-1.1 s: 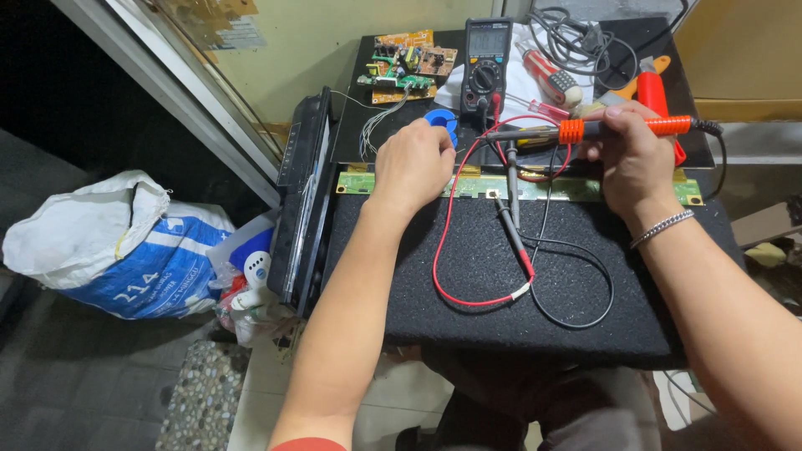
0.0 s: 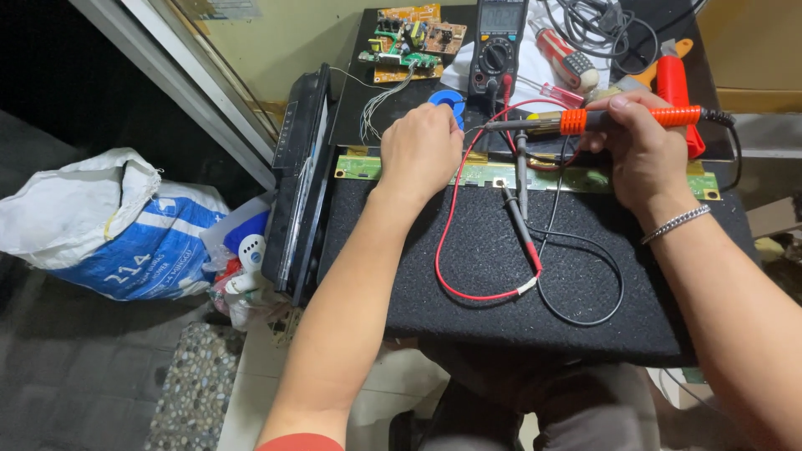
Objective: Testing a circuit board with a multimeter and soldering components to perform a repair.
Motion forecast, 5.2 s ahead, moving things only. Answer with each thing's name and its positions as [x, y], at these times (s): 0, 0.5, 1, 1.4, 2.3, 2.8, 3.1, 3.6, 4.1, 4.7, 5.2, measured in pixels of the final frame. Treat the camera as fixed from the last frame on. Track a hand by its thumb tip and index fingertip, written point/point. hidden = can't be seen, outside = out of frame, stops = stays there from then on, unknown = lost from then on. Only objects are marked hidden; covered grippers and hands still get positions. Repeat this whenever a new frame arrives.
orange-handled soldering iron: [580, 121] [578, 123] [576, 123] [575, 123] [579, 119] [572, 123] [570, 123] [583, 116] [603, 105] [668, 53] [613, 64]
blue solder wire spool: [447, 106] [447, 106] [447, 106] [447, 106] [447, 106] [447, 106] [447, 106] [447, 106] [444, 112] [462, 88] [523, 113]
left hand: [456, 130]/[448, 137] [455, 130]/[448, 136] [455, 129]/[448, 136] [455, 130]/[448, 137] [456, 131]/[447, 136] [453, 133]/[446, 141] [452, 132]/[447, 139] [430, 95]/[427, 104] [441, 106]/[430, 101] [465, 92]/[454, 91] [536, 116]/[521, 111]
right hand: [613, 105]/[598, 111] [609, 104]/[595, 110] [606, 104]/[592, 110] [606, 103]/[591, 109] [611, 100]/[593, 106] [603, 103]/[584, 104] [601, 104]/[583, 105] [618, 98]/[598, 102] [646, 88]/[621, 95] [694, 68]/[688, 44] [557, 127]/[608, 64]

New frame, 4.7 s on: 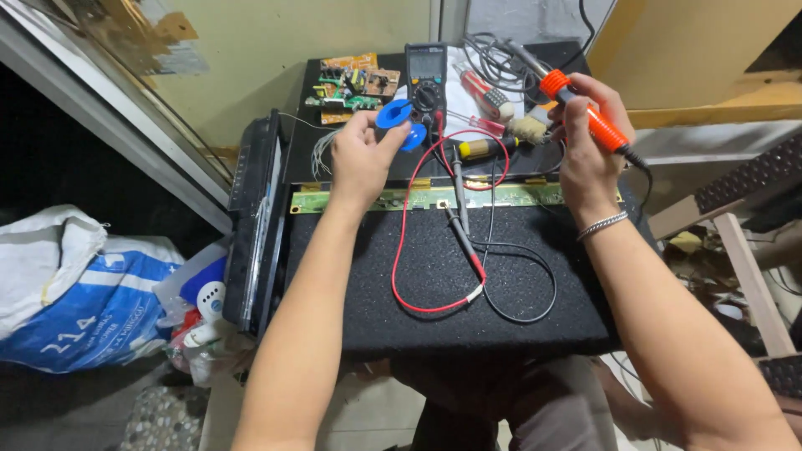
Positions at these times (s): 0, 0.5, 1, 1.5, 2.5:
orange-handled soldering iron: [559, 88] [517, 99] [511, 104] [513, 99] [657, 98]
blue solder wire spool: [401, 124] [455, 141] [462, 147] [453, 143] [454, 155]
left hand: [404, 127]/[396, 127] [466, 144]/[454, 141] [470, 151]/[451, 145] [461, 152]/[444, 137] [459, 163]/[447, 133]
right hand: [578, 99]/[573, 80] [482, 151]/[514, 99] [493, 136]/[505, 107] [498, 135]/[505, 109] [706, 86]/[667, 95]

